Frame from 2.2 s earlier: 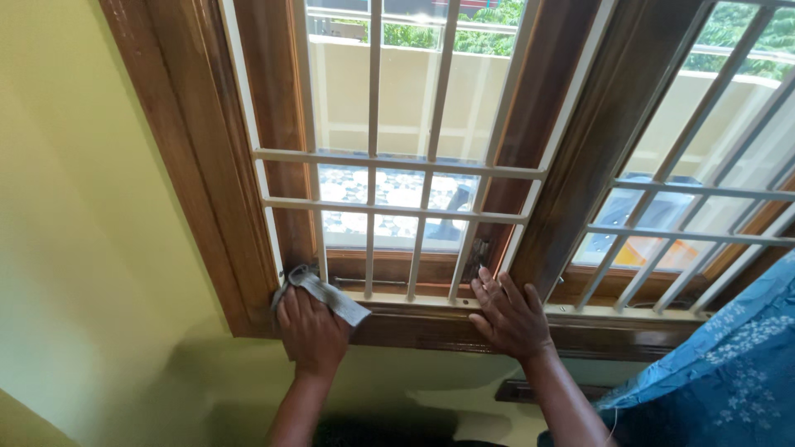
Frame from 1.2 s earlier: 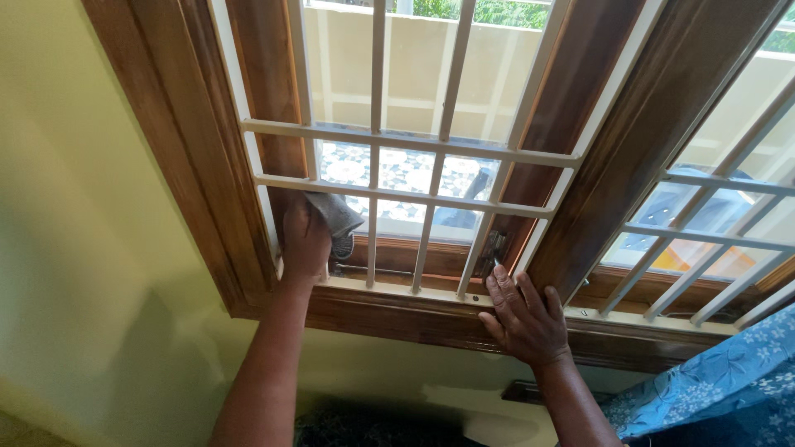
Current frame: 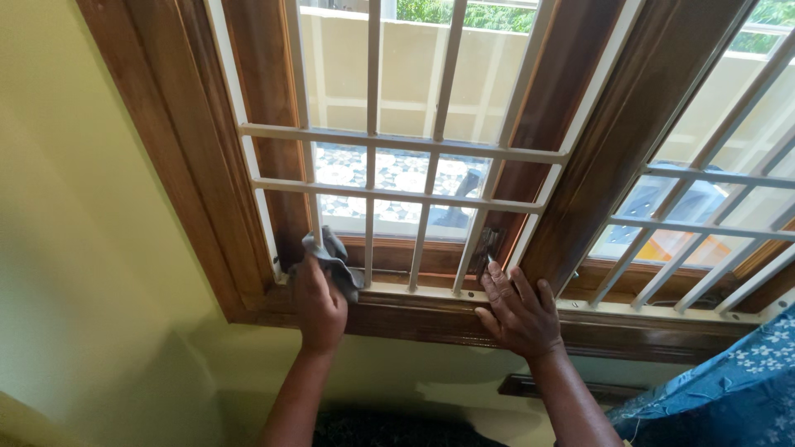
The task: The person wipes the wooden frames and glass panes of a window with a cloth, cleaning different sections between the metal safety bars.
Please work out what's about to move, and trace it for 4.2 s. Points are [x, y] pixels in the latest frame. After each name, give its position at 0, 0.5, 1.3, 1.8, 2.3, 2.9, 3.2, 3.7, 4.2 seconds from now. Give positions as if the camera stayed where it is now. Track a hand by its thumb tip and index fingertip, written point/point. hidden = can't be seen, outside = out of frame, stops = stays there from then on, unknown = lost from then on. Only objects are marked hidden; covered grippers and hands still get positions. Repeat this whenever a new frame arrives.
grey cleaning cloth: [333, 261] [374, 238] [378, 254] [370, 269] [380, 307] [425, 291] [420, 303] [444, 318] [452, 301]
left hand: [327, 274]/[310, 248] [372, 251]/[361, 220] [374, 245]/[370, 235] [370, 283]/[357, 262] [392, 330]/[386, 311] [462, 306]/[447, 286] [442, 328]/[442, 308] [463, 340]/[468, 318] [493, 317]/[488, 288]
right hand: [475, 309]/[484, 276] [476, 305]/[483, 274] [475, 308]/[485, 277] [475, 308]/[485, 279] [475, 310]/[485, 280] [478, 311]/[487, 280] [476, 313]/[485, 282] [498, 311]/[500, 294] [493, 312]/[500, 287]

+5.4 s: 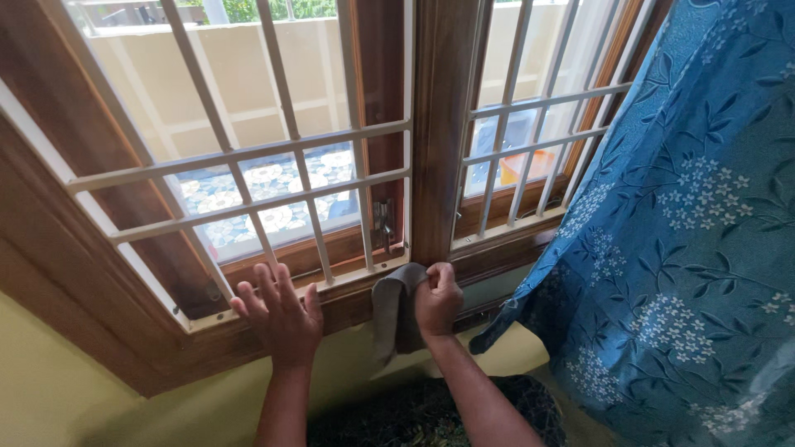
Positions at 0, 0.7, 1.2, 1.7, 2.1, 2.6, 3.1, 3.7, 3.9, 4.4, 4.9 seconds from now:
grey cleaning cloth: [396, 310] [459, 277] [546, 238] [586, 210] [584, 207] [551, 240] [533, 236] [478, 250] [467, 253] [476, 253] [489, 189]
right hand: [428, 277]/[432, 272] [422, 289]/[441, 270] [523, 247]/[555, 232] [568, 221]/[577, 205] [563, 213]/[582, 201] [545, 224]/[556, 212] [525, 234]/[550, 217] [465, 248]/[493, 228] [452, 258]/[468, 235] [455, 249]/[457, 239] [501, 171]/[510, 168]

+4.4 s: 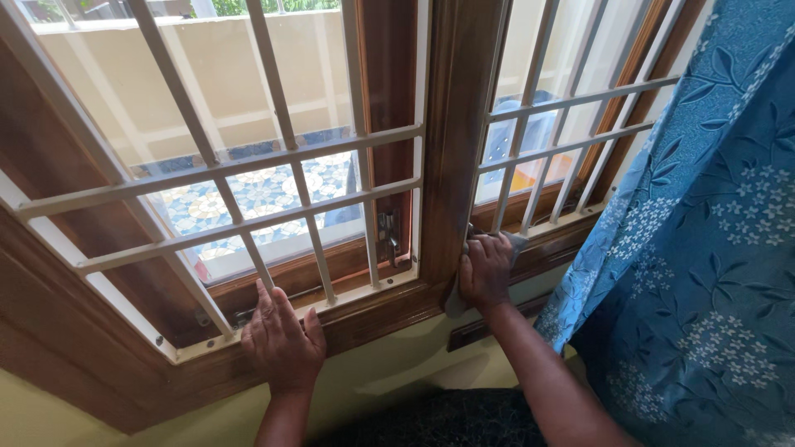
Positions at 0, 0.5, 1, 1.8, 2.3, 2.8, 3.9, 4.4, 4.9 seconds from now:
grey cleaning cloth: [488, 258] [501, 191] [489, 207] [486, 242] [524, 225] [526, 194] [494, 257] [411, 303] [348, 304]
right hand: [465, 255]/[468, 244] [513, 171]/[522, 168] [497, 170]/[496, 170] [481, 228]/[497, 213] [536, 213]/[543, 202] [539, 165]/[536, 163] [463, 266]/[490, 242] [370, 331]/[398, 296] [330, 335]/[318, 316]

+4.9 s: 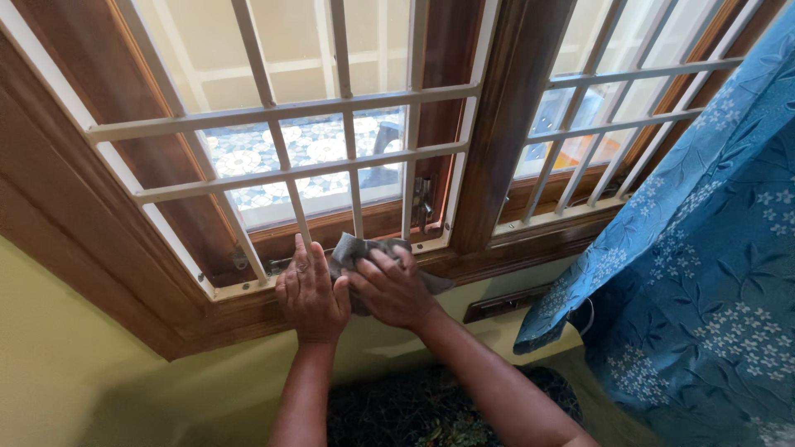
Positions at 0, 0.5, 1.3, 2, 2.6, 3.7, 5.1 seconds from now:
grey cleaning cloth: [379, 263] [394, 262] [388, 204] [390, 229] [405, 255] [410, 367] [397, 370]
left hand: [341, 275]/[312, 241] [341, 270]/[313, 244] [339, 271]/[310, 248] [340, 273]/[311, 248] [341, 277]/[314, 251] [383, 373]/[382, 366] [383, 364]/[395, 359]
right hand: [358, 291]/[350, 271] [388, 288]/[384, 262] [393, 176]/[403, 162] [396, 203]/[394, 209] [395, 260]/[410, 233] [417, 361]/[409, 347] [405, 378]/[399, 373]

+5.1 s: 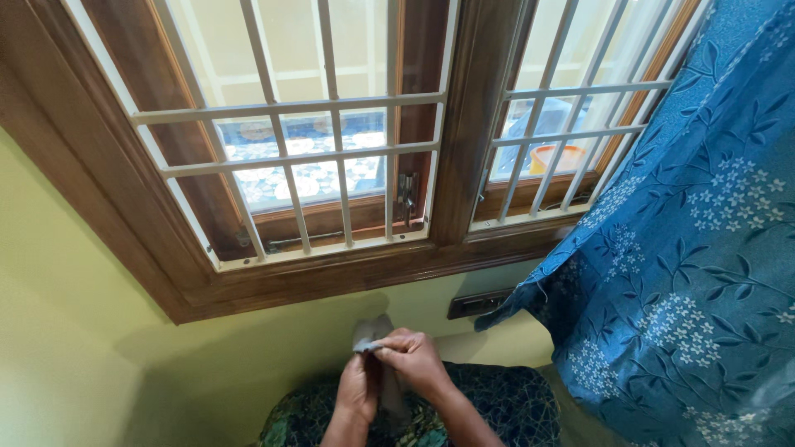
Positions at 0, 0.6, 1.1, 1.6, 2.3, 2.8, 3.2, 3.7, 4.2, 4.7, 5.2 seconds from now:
grey cleaning cloth: [376, 348] [393, 359] [368, 371] [297, 242] [366, 219] [359, 234] [326, 271] [298, 206] [310, 209] [316, 232] [308, 249]
left hand: [366, 346]/[377, 341] [371, 352]/[377, 346] [365, 354]/[368, 342] [341, 251]/[323, 232] [343, 189]/[343, 187] [349, 230]/[342, 225] [347, 284]/[326, 267] [317, 193]/[289, 182] [297, 189]/[306, 193] [309, 228]/[299, 216] [318, 259]/[297, 239]
right hand: [379, 351]/[375, 347] [401, 334]/[391, 332] [380, 331]/[374, 310] [432, 185]/[478, 149] [433, 188]/[478, 153] [437, 189]/[480, 158] [438, 192]/[478, 160] stops

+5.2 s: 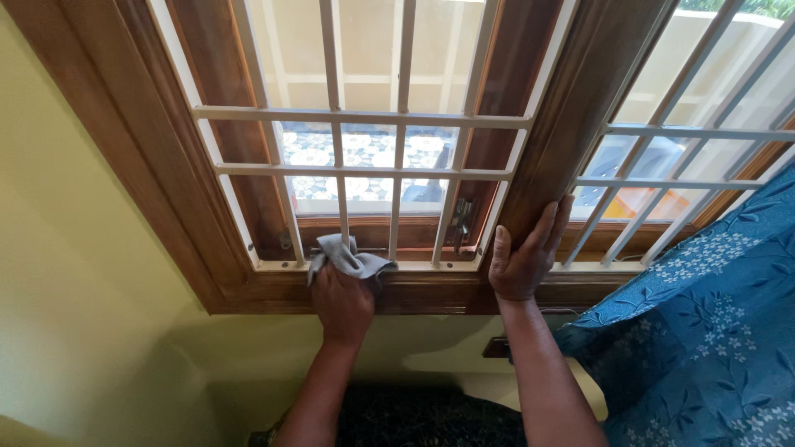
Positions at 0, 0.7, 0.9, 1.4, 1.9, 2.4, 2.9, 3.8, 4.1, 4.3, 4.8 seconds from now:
grey cleaning cloth: [349, 261] [298, 220] [309, 205] [302, 218] [308, 240] [310, 242] [310, 240] [383, 195] [450, 194] [438, 218] [437, 227]
left hand: [357, 272]/[340, 249] [313, 207]/[296, 198] [293, 171]/[298, 171] [293, 195]/[303, 197] [301, 222]/[309, 218] [306, 224]/[312, 220] [304, 223]/[311, 217] [443, 206]/[418, 166] [483, 217]/[495, 181] [470, 232]/[476, 200] [464, 242]/[479, 210]
right hand: [503, 228]/[555, 204] [503, 230]/[554, 206] [503, 229]/[554, 205] [502, 230]/[554, 205] [479, 233]/[552, 208] [482, 233]/[551, 209] [489, 235]/[551, 210] stops

